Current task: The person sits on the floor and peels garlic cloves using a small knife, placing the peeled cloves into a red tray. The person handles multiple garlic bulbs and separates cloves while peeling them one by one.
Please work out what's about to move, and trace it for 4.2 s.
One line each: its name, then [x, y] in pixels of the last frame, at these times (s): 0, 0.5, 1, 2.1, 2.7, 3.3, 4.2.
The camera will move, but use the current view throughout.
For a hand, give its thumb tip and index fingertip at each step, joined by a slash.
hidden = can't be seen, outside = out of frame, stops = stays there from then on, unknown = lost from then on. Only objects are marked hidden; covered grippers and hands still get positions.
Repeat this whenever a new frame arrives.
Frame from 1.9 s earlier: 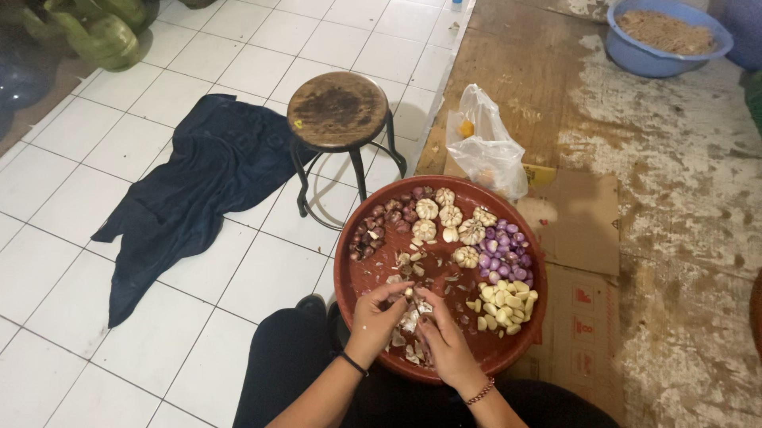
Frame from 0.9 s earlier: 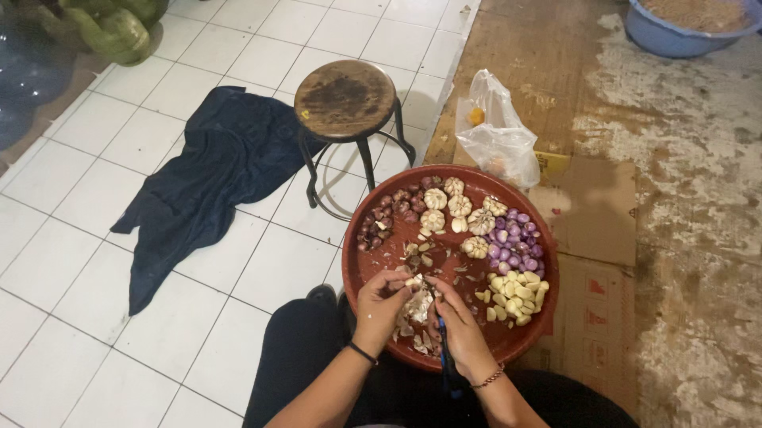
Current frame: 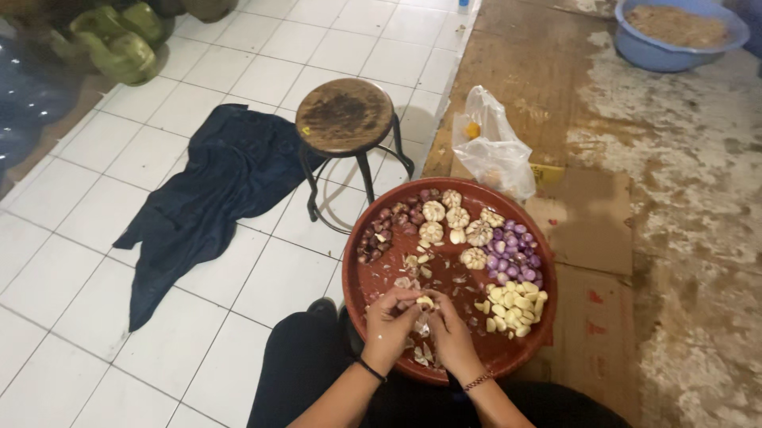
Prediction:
small blue-handled knife: [436, 323] [433, 314] [420, 312] [423, 311] [434, 307] [419, 315] [431, 315]
garlic clove: [425, 302] [403, 291] [410, 298] [411, 298] [406, 294] [406, 299] [401, 294]
left hand: [417, 305]/[418, 294] [401, 298]/[402, 282] [409, 305]/[412, 296] [407, 304]/[410, 292] [401, 302]/[403, 288] [406, 306]/[410, 292] [394, 299]/[400, 283]

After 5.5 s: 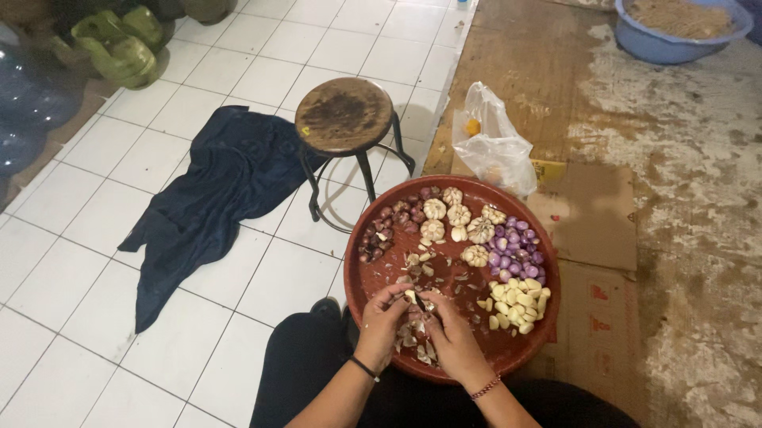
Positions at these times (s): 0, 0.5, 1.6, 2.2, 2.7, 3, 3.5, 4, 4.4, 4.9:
small blue-handled knife: [423, 309] [431, 303] [458, 317] [451, 317] [424, 353] [416, 378] [415, 373] [427, 345] [431, 321] [435, 339]
garlic clove: hidden hidden hidden [430, 264] [403, 311] [394, 341] [394, 341] [405, 318] [419, 308] [417, 309]
left hand: [406, 296]/[412, 285] [410, 285]/[415, 273] [432, 261]/[434, 250] [430, 266]/[433, 258] [405, 319]/[409, 306] [395, 346]/[397, 332] [395, 343]/[398, 334] [404, 320]/[404, 313] [416, 313]/[415, 305] [408, 310]/[414, 303]
right hand: [427, 318]/[423, 293] [427, 311]/[427, 294] [457, 295]/[449, 287] [455, 291]/[446, 285] [423, 339]/[416, 317] [408, 368]/[405, 345] [408, 369]/[402, 346] [414, 329]/[417, 318] [429, 313]/[423, 309] [430, 314]/[421, 310]

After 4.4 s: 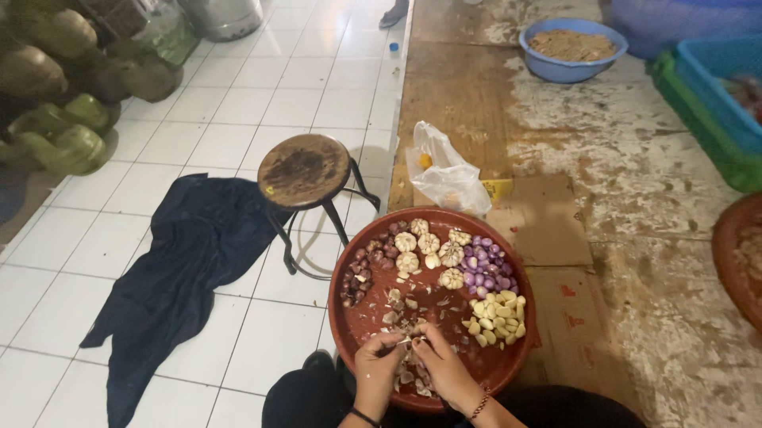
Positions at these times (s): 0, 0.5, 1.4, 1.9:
small blue-handled knife: [419, 351] [426, 367] [423, 358] [407, 354]
right hand: [416, 343]/[410, 340] [416, 344]/[408, 341] [418, 349]/[411, 344] [409, 359]/[400, 336]

